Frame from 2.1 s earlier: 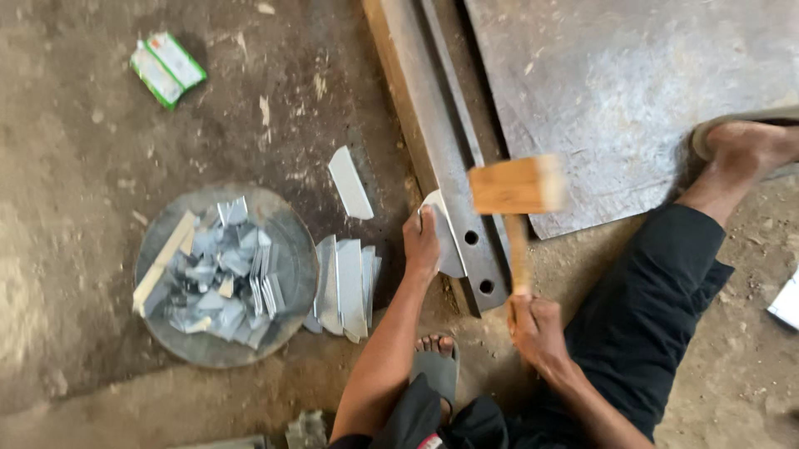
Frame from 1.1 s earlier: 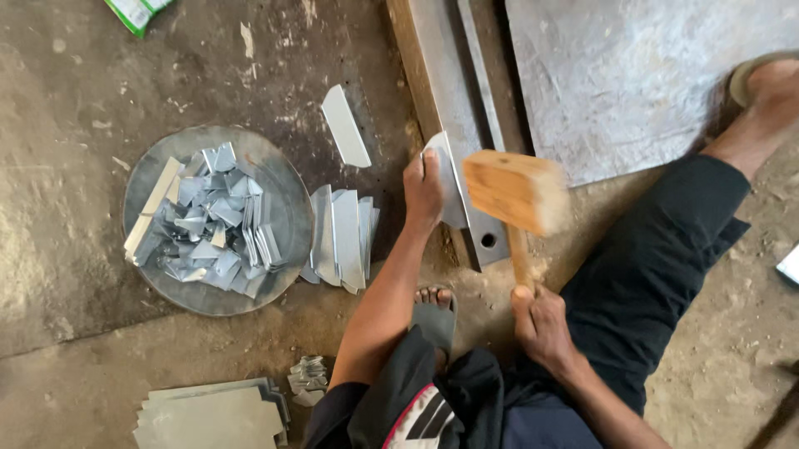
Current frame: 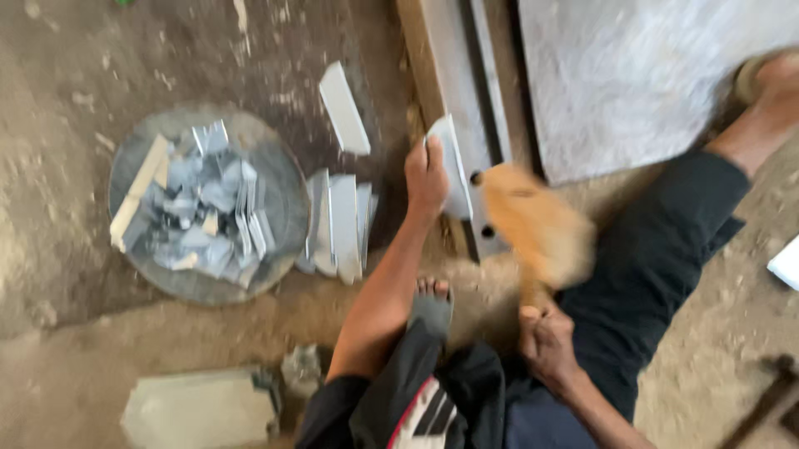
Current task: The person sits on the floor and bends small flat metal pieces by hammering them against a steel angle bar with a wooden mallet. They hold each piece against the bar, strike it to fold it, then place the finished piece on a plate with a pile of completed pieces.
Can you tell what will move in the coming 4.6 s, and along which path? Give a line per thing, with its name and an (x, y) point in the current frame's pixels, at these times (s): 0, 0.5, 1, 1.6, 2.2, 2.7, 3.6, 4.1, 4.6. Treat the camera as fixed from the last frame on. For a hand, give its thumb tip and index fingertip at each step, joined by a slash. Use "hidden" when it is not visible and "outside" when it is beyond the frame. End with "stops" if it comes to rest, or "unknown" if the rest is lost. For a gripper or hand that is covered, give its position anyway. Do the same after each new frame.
wooden mallet: (537, 239) (572, 220) (539, 162) (560, 136) (596, 167) (593, 163) (590, 161) (515, 166) (531, 112)
flat grey metal piece: (452, 167) (454, 167) (454, 166) (454, 163) (360, 121) (330, 107) stops
flat grey metal piece: (345, 227) (345, 227) (345, 227) (345, 227) (345, 215) (344, 206) (362, 200) (447, 164) (447, 159)
left hand: (434, 136)/(438, 151) (436, 135)/(439, 150) (433, 139)/(445, 140) (433, 135)/(440, 145) (361, 112)/(343, 89) (351, 210)/(324, 189) (352, 181)/(356, 175) (436, 141)/(442, 141) (430, 135)/(440, 141)
right hand: (522, 302)/(523, 317) (533, 294)/(528, 311) (530, 258)/(528, 288) (535, 231)/(526, 259) (572, 228)/(551, 252) (570, 222)/(552, 244) (566, 222)/(551, 244) (517, 247)/(508, 275) (525, 210)/(512, 245)

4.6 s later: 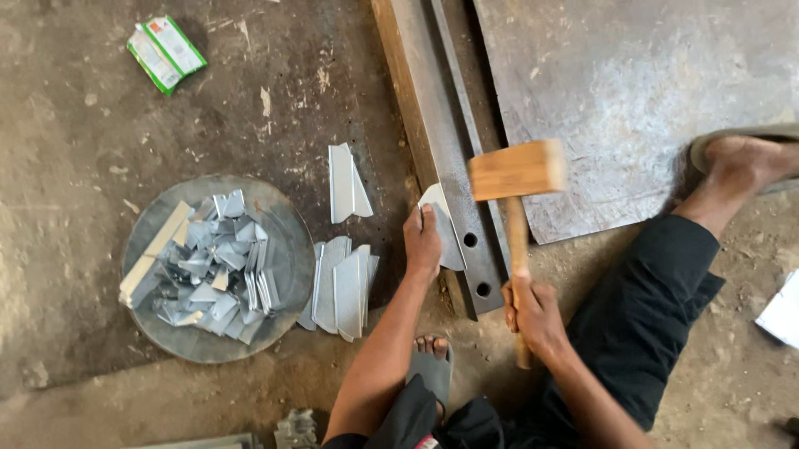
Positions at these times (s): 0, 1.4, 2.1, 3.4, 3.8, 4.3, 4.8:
wooden mallet: (516, 190) (499, 264) (520, 204) (491, 219) (540, 271) (531, 267) (504, 256)
flat grey metal piece: (444, 228) (442, 222) (447, 226) (444, 226) (444, 228) (444, 226) (366, 193)
left hand: (429, 208)/(438, 213) (430, 209)/(437, 213) (429, 204)/(437, 205) (429, 207)/(436, 216) (427, 207)/(434, 212) (428, 208)/(434, 211) (374, 187)/(348, 167)
right hand: (517, 274)/(507, 307) (514, 351)/(522, 378) (512, 284)/(506, 317) (511, 310)/(521, 339) (528, 335)/(525, 353) (531, 356)/(530, 382) (518, 327)/(524, 362)

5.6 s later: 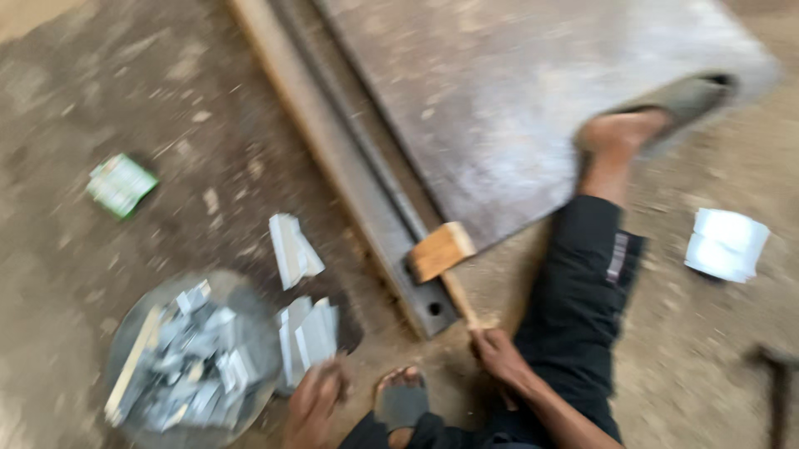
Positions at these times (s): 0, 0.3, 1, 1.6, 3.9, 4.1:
wooden mallet: (447, 266) (457, 273) (733, 250) (710, 261) (444, 234) (480, 232)
left hand: (340, 370)/(342, 353) (409, 377)/(413, 367) (438, 377)/(442, 367) (485, 392)/(493, 378) (243, 428)/(267, 413) (322, 310)/(312, 308)
right hand: (473, 329)/(481, 357) (465, 345)/(475, 363) (724, 357)/(748, 370) (677, 372)/(695, 370) (468, 272)/(473, 280) (471, 271)/(474, 277)

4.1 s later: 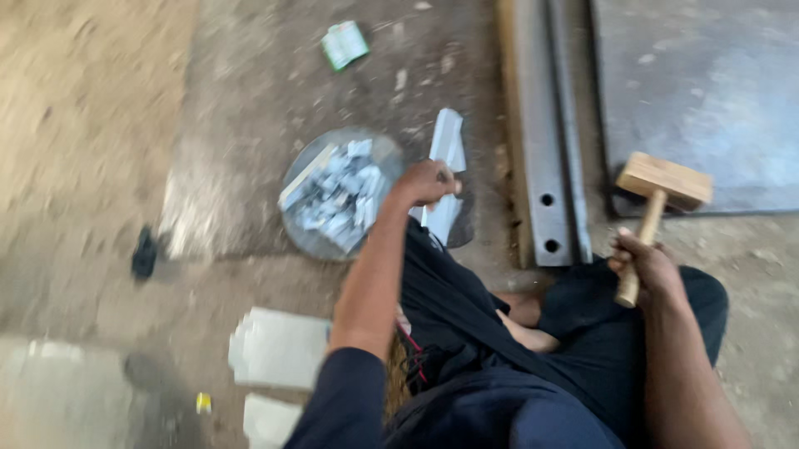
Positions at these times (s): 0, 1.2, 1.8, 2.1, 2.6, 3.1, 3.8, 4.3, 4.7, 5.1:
wooden mallet: (660, 193) (650, 188) (643, 188) (589, 195) (557, 198) (537, 193) (544, 153) (571, 145) (543, 157) (555, 203)
flat grey metal piece: hidden (445, 196) (492, 169) (511, 195) (498, 180) stops
left hand: (455, 193)/(445, 191) (435, 197)/(431, 163) (491, 163)/(491, 163) (510, 181)/(513, 174) (488, 157)/(492, 177) (491, 159)/(498, 178) (490, 156)/(500, 171) (491, 156)/(497, 175) (490, 157)/(500, 172) (491, 158)/(497, 178)
right hand: (624, 231)/(622, 241) (592, 226)/(588, 239) (619, 219)/(601, 234) (560, 270)/(553, 289) (533, 276)/(518, 296) (531, 272)/(520, 296) (540, 232)/(530, 257) (536, 222)/(536, 249) (538, 239)/(531, 264) (532, 269)/(527, 292)

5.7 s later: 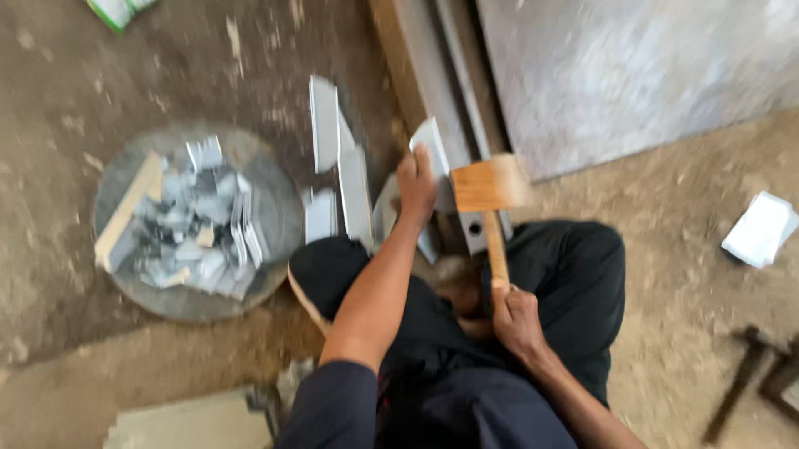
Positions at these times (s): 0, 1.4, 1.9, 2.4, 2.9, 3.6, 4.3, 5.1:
wooden mallet: (489, 200) (505, 186) (508, 188) (539, 181) (518, 165) (496, 121) (490, 198) (488, 196)
flat grey metal piece: (434, 162) (325, 124) stops
flat grey metal piece: (427, 243) (422, 230) (385, 160) (494, 281) (441, 175) (438, 167) stops
left hand: (421, 146)/(429, 162) (415, 220)/(402, 185) (400, 204)/(390, 175) (493, 252)/(501, 228) (428, 150)/(433, 148) (421, 141)/(426, 147) (420, 148)/(425, 164) (419, 143)/(425, 159)
right hand: (508, 285)/(505, 307) (507, 256)/(501, 289) (504, 258)/(502, 288) (496, 288)/(505, 300) (515, 253)/(511, 272) (501, 218)/(496, 245) (504, 284)/(500, 303) (499, 272)/(495, 292)

